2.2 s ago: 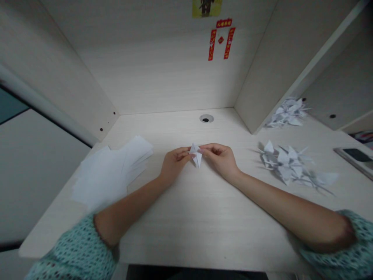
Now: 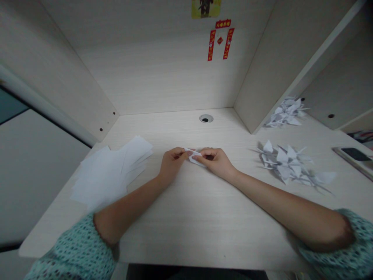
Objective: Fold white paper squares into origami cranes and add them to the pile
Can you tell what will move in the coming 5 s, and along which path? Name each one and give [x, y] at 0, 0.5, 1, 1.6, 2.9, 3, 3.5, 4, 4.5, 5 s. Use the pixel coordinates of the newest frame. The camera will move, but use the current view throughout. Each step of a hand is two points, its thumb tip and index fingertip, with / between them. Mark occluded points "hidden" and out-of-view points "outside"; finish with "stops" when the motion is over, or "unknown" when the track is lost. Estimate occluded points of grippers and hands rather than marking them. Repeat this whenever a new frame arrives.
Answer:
folded white origami paper: [194, 157] [194, 157] [192, 153] [192, 152] [192, 150] [190, 150] [187, 147] [190, 148] [189, 149] [191, 151]
left hand: [192, 152]/[191, 159] [187, 148]/[191, 150] [186, 146]/[190, 147] [190, 149]/[188, 160] [191, 149]/[190, 154] [189, 147]/[188, 154] [187, 146]/[185, 140] [196, 155]/[191, 139] [197, 154]/[190, 141] [197, 155]/[194, 142]
right hand: [194, 157]/[195, 161] [193, 159]/[195, 162] [196, 155]/[193, 156] [194, 160]/[189, 147] [202, 152]/[196, 152] [201, 154]/[195, 154] [197, 160]/[193, 152] [196, 158]/[196, 158] [199, 154]/[199, 155] [201, 157]/[199, 152]

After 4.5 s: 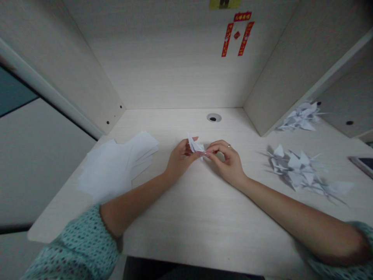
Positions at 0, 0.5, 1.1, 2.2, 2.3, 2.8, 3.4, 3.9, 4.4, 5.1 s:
folded white origami paper: [196, 148] [199, 149] [199, 149] [199, 148] [199, 148] [195, 145] [198, 146] [204, 149] stops
left hand: [204, 153]/[197, 139] [205, 154]/[201, 141] [205, 156]/[201, 146] [202, 154]/[200, 143] [202, 154]/[200, 143] [198, 150]/[199, 140] [195, 152]/[197, 137] [200, 155]/[203, 143] [200, 157]/[204, 140] [200, 157]/[207, 150]
right hand: [206, 153]/[206, 154] [208, 156]/[207, 151] [210, 149]/[213, 151] [205, 155]/[203, 148] [206, 155]/[203, 148] [204, 160]/[200, 150] [205, 154]/[205, 140] [203, 158]/[205, 145] [206, 153]/[205, 142] [207, 155]/[207, 138]

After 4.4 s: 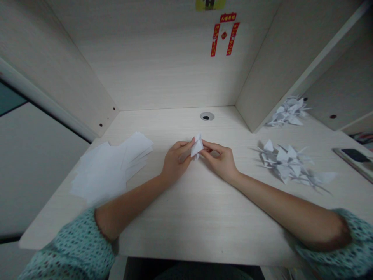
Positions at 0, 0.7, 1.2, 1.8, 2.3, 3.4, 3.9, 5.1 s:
left hand: [194, 155]/[196, 139] [194, 155]/[199, 149] [194, 156]/[200, 151] [196, 158]/[201, 153] [197, 159]/[200, 155] [195, 157]/[199, 154] [195, 157]/[198, 150] [193, 153]/[195, 151]
right hand: [199, 151]/[198, 141] [200, 153]/[200, 137] [199, 154]/[195, 147] [198, 155]/[194, 147] [197, 155]/[193, 148] [202, 152]/[196, 144] [203, 151]/[197, 145] [200, 154]/[194, 143]

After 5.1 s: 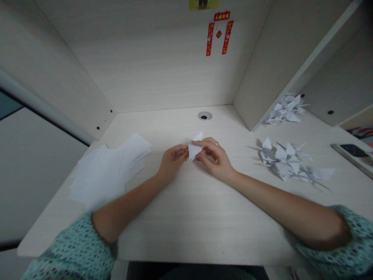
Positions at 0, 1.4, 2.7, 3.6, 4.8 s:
folded white origami paper: [195, 149] [193, 149] [196, 155] [193, 157] [192, 158]
left hand: [191, 153]/[194, 152] [194, 154]/[190, 151] [196, 156]/[193, 160] [191, 150]/[187, 156] [177, 140]/[183, 140]
right hand: [198, 155]/[192, 144] [196, 152]/[195, 150] [196, 151]/[192, 147] [192, 154]/[191, 158] [191, 158]/[196, 163]

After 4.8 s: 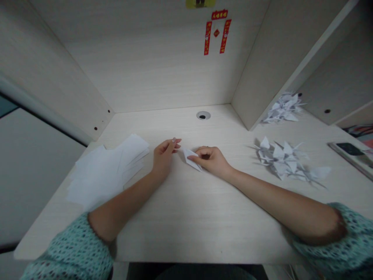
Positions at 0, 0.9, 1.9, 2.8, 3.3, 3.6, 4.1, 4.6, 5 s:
folded white origami paper: [191, 158] [191, 158] [189, 159] [187, 154] [185, 153] [184, 153] [182, 153] [179, 153] [181, 156]
left hand: [176, 140]/[181, 140] [185, 145]/[189, 148] [184, 144]/[190, 150] [184, 143]/[188, 148] [179, 141]/[184, 144] [177, 140]/[183, 144] [176, 140]/[182, 144] [167, 136]/[175, 141] [177, 141]/[183, 148]
right hand: [189, 158]/[194, 163] [189, 157]/[195, 164] [188, 155]/[191, 162] [187, 158]/[195, 165] [186, 159]/[190, 164] [186, 160]/[190, 166] [186, 163]/[190, 168] [186, 166]/[196, 173] [193, 157]/[195, 157]

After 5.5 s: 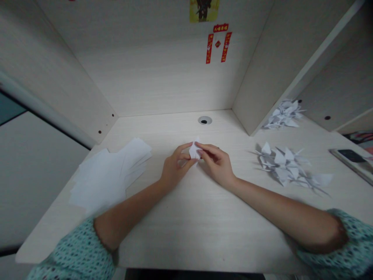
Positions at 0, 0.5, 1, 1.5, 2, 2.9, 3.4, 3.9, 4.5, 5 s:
left hand: [197, 161]/[192, 144] [188, 154]/[191, 148] [190, 155]/[190, 152] [191, 155]/[191, 152] [192, 156]/[192, 152] [192, 154]/[192, 152] [190, 153]/[189, 150] [189, 152]/[188, 148] [194, 156]/[192, 147] [190, 153]/[187, 145]
right hand: [200, 152]/[195, 145] [197, 155]/[195, 145] [195, 157]/[194, 149] [197, 153]/[196, 151] [195, 157]/[195, 154] [198, 152]/[197, 154] [199, 152]/[198, 154] [200, 151]/[198, 153] [198, 154]/[196, 156] [196, 157]/[196, 151]

